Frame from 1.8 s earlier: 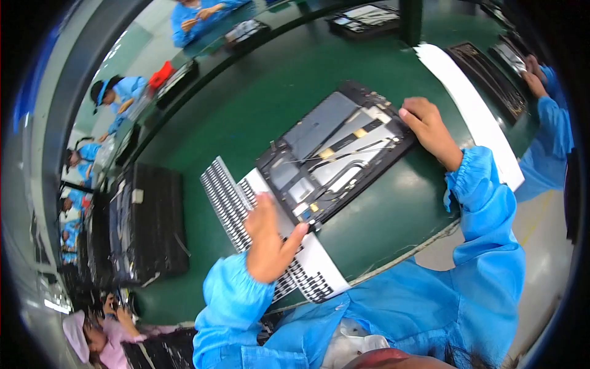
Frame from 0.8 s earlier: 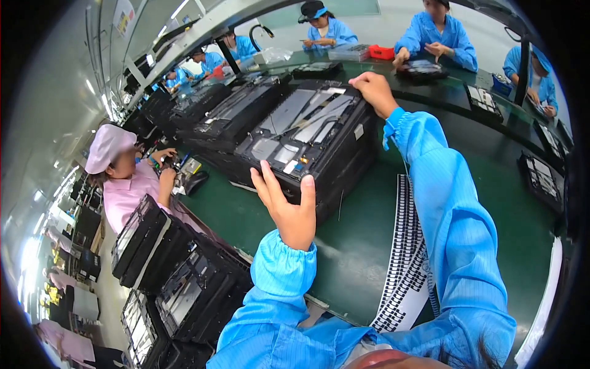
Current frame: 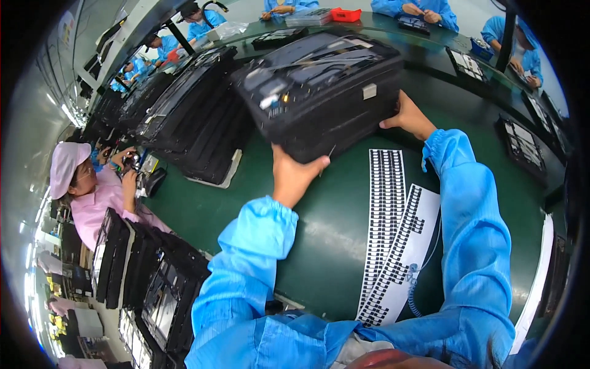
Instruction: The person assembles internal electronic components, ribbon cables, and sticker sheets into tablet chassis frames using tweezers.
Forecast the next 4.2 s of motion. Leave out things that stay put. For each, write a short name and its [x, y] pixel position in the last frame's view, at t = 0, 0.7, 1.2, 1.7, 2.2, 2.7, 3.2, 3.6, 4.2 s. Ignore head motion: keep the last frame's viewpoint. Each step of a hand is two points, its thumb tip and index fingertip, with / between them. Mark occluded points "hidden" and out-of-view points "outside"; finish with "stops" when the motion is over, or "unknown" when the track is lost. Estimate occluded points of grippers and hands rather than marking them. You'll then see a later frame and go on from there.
black tablet chassis: [313, 69] [315, 34] [294, 31] [294, 31] [294, 31] [294, 31] [294, 31] hidden hidden
stack of tablet chassis on black foam: [323, 101] [320, 67] [307, 67] stops
black tablet chassis: [523, 146] [523, 146] [523, 146] [504, 135] [502, 114] [478, 241] [474, 233] stops
partly used white sheet of black stickers: [403, 256] [403, 256] [403, 256] [403, 256] [403, 256] [404, 269] [404, 268] [403, 263] [409, 250]
left hand: [322, 160]/[286, 133] [279, 52]/[252, 55] [403, 195]/[408, 141] [446, 166]/[457, 137] [472, 105]/[458, 87] [382, 287]/[410, 254] [392, 264]/[408, 235] [387, 258]/[405, 231] [424, 275]/[445, 271]
right hand: [381, 124]/[382, 92] [356, 52]/[376, 30] [458, 124]/[458, 97] [527, 159]/[532, 158] [534, 133]/[531, 135] [520, 262]/[513, 259] [421, 226]/[426, 225] [451, 241]/[453, 241] [475, 272]/[476, 272]

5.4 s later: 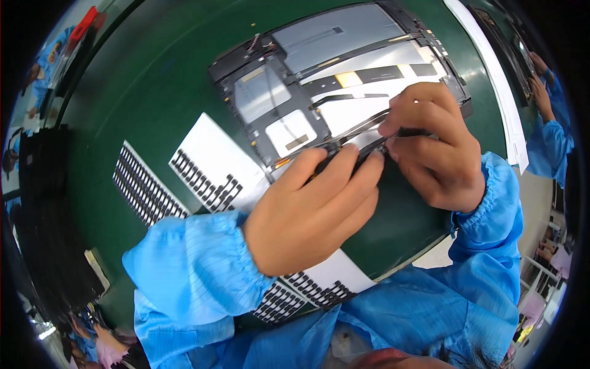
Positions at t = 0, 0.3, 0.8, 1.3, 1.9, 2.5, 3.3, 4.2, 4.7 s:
black tablet chassis: [341, 85] [350, 79] [350, 79] [350, 79] [347, 80] [348, 84] [331, 72] [96, 209] [84, 217]
partly used white sheet of black stickers: [242, 192] [242, 192] [284, 226] [314, 250] stops
left hand: [337, 209]/[364, 184] [260, 190]/[285, 147] [235, 199]/[220, 150] [292, 221]/[319, 169] [374, 176]/[407, 146] [380, 186]/[417, 146] [269, 167]/[228, 119] [116, 245]/[109, 246] outside
right hand: [403, 153]/[402, 150] [399, 157]/[392, 147] [234, 174]/[237, 166] [445, 160]/[449, 156] [446, 116]/[447, 115] [447, 123]/[450, 114] [445, 78]/[441, 69] [276, 69]/[272, 59] outside

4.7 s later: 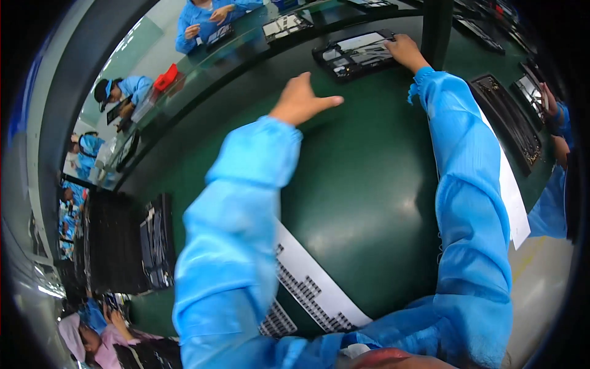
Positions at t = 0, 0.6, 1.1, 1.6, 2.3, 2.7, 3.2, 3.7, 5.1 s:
black tablet chassis: [358, 54] [291, 66] [353, 179] [318, 199] [327, 193] [325, 195] [328, 194] stops
partly used white sheet of black stickers: [304, 281] [304, 281] [285, 271] [279, 269] [293, 300] stops
left hand: [338, 102]/[303, 75] [242, 121]/[209, 86] [286, 293]/[287, 266] [277, 254]/[266, 225] [306, 261]/[317, 247] [303, 262]/[314, 246] [318, 271]/[335, 252] [320, 269]/[334, 252] [295, 268]/[313, 247]
right hand: [384, 42]/[392, 39] [378, 13]/[369, 14] [422, 160]/[424, 152] [281, 229]/[284, 227] [355, 237]/[355, 237] [358, 235]/[358, 236] [363, 238]/[359, 233] [362, 240]/[358, 236] [410, 231]/[411, 229]

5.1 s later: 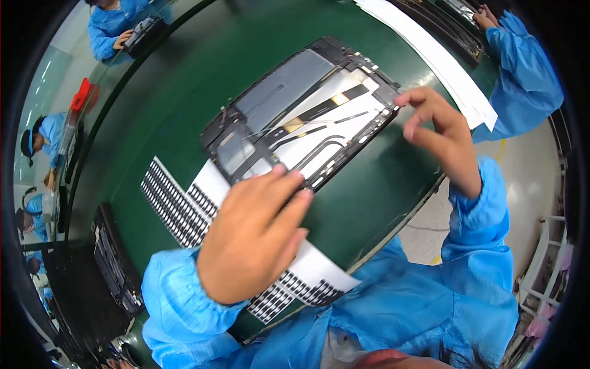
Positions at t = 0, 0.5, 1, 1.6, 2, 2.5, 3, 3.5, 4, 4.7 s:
black tablet chassis: [302, 118] [307, 117] [309, 116] [312, 119] [306, 120] [200, 115] [134, 268] [128, 268] [125, 268] [119, 264]
partly used white sheet of black stickers: [309, 272] [309, 272] [309, 272] [309, 272] [309, 272] [309, 272] [309, 272] [309, 272] [309, 272] [332, 242]
left hand: [289, 231]/[305, 191] [333, 196]/[350, 167] [351, 186]/[373, 149] [354, 183]/[372, 157] [263, 201]/[234, 156] [181, 254]/[133, 209] [181, 304]/[151, 321] [165, 302]/[151, 312] [158, 287]/[149, 314] [161, 281]/[132, 313]
right hand: [409, 139]/[410, 136] [394, 122]/[393, 121] [395, 126]/[392, 119] [397, 128]/[395, 122] [391, 82]/[387, 72] [325, 26]/[317, 29] [93, 189]/[104, 182] [96, 205]/[108, 192] [252, 192]/[227, 181] [312, 216]/[298, 210]

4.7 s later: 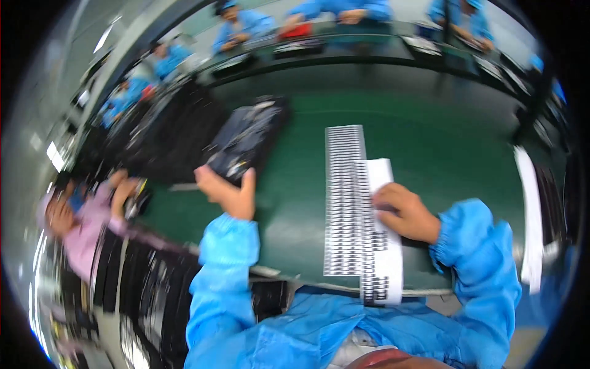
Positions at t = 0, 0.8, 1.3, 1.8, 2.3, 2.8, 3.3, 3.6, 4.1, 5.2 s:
black tablet chassis on foam pad: [532, 116] [532, 116] [516, 121] [470, 98] [425, 85] [433, 175] stops
partly used white sheet of black stickers: [381, 231] [377, 229] [356, 222] [398, 169] [398, 169] [380, 208] [372, 214] [375, 211] [372, 186] [372, 186]
left hand: [250, 173]/[208, 166] [353, 258]/[366, 220] [330, 273]/[338, 246] [401, 128]/[400, 109] [389, 76]/[372, 71] [352, 223]/[368, 199] [362, 219]/[373, 197] [359, 221]/[370, 198] [411, 230]/[420, 221] [403, 222]/[429, 212]
right hand: [378, 217]/[375, 206] [430, 122]/[434, 114] [501, 113]/[506, 116] [427, 103]/[435, 105] [458, 89]/[457, 95] [497, 180]/[498, 171] [385, 211]/[387, 206] [411, 209]/[414, 208] [472, 211]/[473, 210] [444, 214]/[444, 213]

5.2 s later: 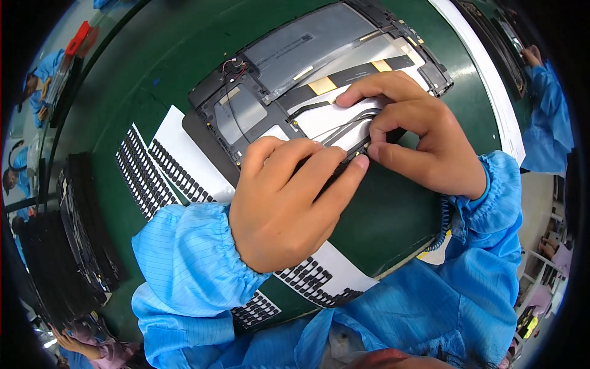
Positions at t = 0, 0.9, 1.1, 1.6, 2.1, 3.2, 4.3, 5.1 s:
black tablet chassis on foam pad: [318, 90] [320, 86] [318, 87] [318, 87] [318, 79] [328, 83] [300, 64] [97, 209]
partly used white sheet of black stickers: [212, 180] [212, 180] [212, 180] [265, 220] [317, 263] stops
left hand: [317, 197]/[354, 167] [318, 195]/[361, 157] [310, 205]/[345, 169] [278, 258]/[280, 231] [361, 183]/[404, 137] [375, 167]/[407, 127] [246, 183]/[177, 142] [128, 258]/[109, 285]
right hand: [382, 149]/[382, 148] [385, 149]/[383, 149] [381, 177]/[380, 168] [309, 243]/[311, 244] [437, 92]/[434, 93] [433, 104]/[432, 96] [405, 10]/[391, 11] [66, 133]/[77, 136]

